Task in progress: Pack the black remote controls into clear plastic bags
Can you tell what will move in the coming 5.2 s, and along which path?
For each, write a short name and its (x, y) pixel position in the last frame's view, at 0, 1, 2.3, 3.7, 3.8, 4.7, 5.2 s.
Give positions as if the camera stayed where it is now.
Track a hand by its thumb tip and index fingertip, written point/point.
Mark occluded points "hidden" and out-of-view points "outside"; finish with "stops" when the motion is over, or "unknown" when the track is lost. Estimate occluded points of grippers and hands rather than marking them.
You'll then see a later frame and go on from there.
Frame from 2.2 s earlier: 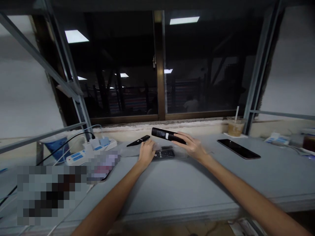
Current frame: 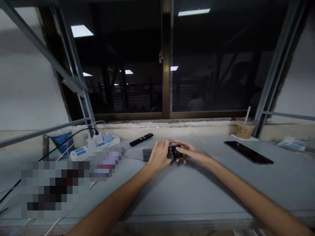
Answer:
black remote control: (165, 153) (168, 145) (163, 161) (161, 159) stops
clear plastic bag: (149, 154) (164, 147) (168, 161) (165, 160) stops
clear plastic bag: hidden hidden (200, 146) (196, 145) (196, 145) (189, 129) (164, 152)
left hand: (174, 154)/(172, 147) (172, 151)/(168, 142) (179, 170)/(180, 160) (150, 141)/(149, 137) (142, 142)/(141, 138) (138, 144)/(138, 137) (140, 141)/(144, 134)
right hand: (176, 148)/(169, 141) (184, 140)/(180, 135) (197, 147)/(194, 142) (194, 150)/(194, 151) (194, 150)/(194, 151) (195, 141)/(189, 134) (179, 148)/(172, 145)

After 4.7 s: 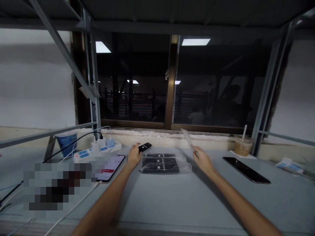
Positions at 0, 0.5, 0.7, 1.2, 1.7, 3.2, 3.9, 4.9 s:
black remote control: (141, 149) (145, 145) (146, 136) (179, 150) (192, 146) (187, 154) (184, 145) (190, 141)
clear plastic bag: (189, 142) (165, 161) (162, 162) (167, 163) (167, 162) (154, 158) (151, 154) (146, 155)
left hand: (140, 152)/(140, 144) (142, 149)/(146, 142) (145, 142)/(146, 136) (172, 157)/(174, 151) (179, 169)/(179, 157) (154, 156)/(162, 153) (155, 154)/(162, 146) (162, 155)/(161, 156)
right hand: (194, 153)/(190, 146) (180, 159)/(173, 156) (175, 160)/(171, 155) (194, 145)/(188, 148) (201, 148)/(199, 149) (189, 156)/(190, 155) (190, 152)/(185, 145) (194, 144)/(196, 139)

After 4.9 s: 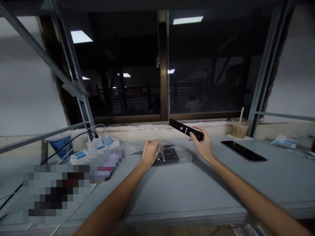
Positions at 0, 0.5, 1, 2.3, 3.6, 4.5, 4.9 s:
black remote control: (187, 130) (183, 143) (182, 145) (173, 146) (163, 153) (163, 156) (164, 156)
clear plastic bag: (145, 149) (144, 150) (149, 155) (151, 151) (165, 153) (165, 155) (168, 155)
left hand: (161, 146)/(160, 148) (166, 149)/(163, 148) (171, 154)/(166, 151) (168, 152)/(164, 144) (178, 160)/(176, 144) (178, 162)/(174, 145) (177, 161)/(174, 145)
right hand: (192, 133)/(193, 127) (194, 134)/(192, 133) (189, 134)/(189, 135) (183, 136)/(174, 140) (177, 147)/(175, 146) (174, 150)/(172, 147) (176, 148)/(175, 140)

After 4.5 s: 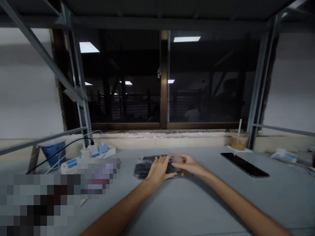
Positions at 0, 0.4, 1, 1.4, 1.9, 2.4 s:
black remote control: (160, 168) (162, 167) (167, 190) (163, 190) (162, 187) (161, 185)
clear plastic bag: (163, 167) (166, 166) (174, 188) (170, 189) (168, 185) (167, 184)
left hand: (176, 175)/(172, 156) (175, 174)/(173, 156) (193, 202)/(196, 184) (188, 200)/(188, 190) (191, 202)/(180, 161) (188, 193)/(169, 160)
right hand: (173, 162)/(170, 158) (174, 159)/(174, 150) (186, 148)/(183, 146) (186, 152)/(183, 148) (186, 153)/(182, 150) (184, 154)/(180, 153)

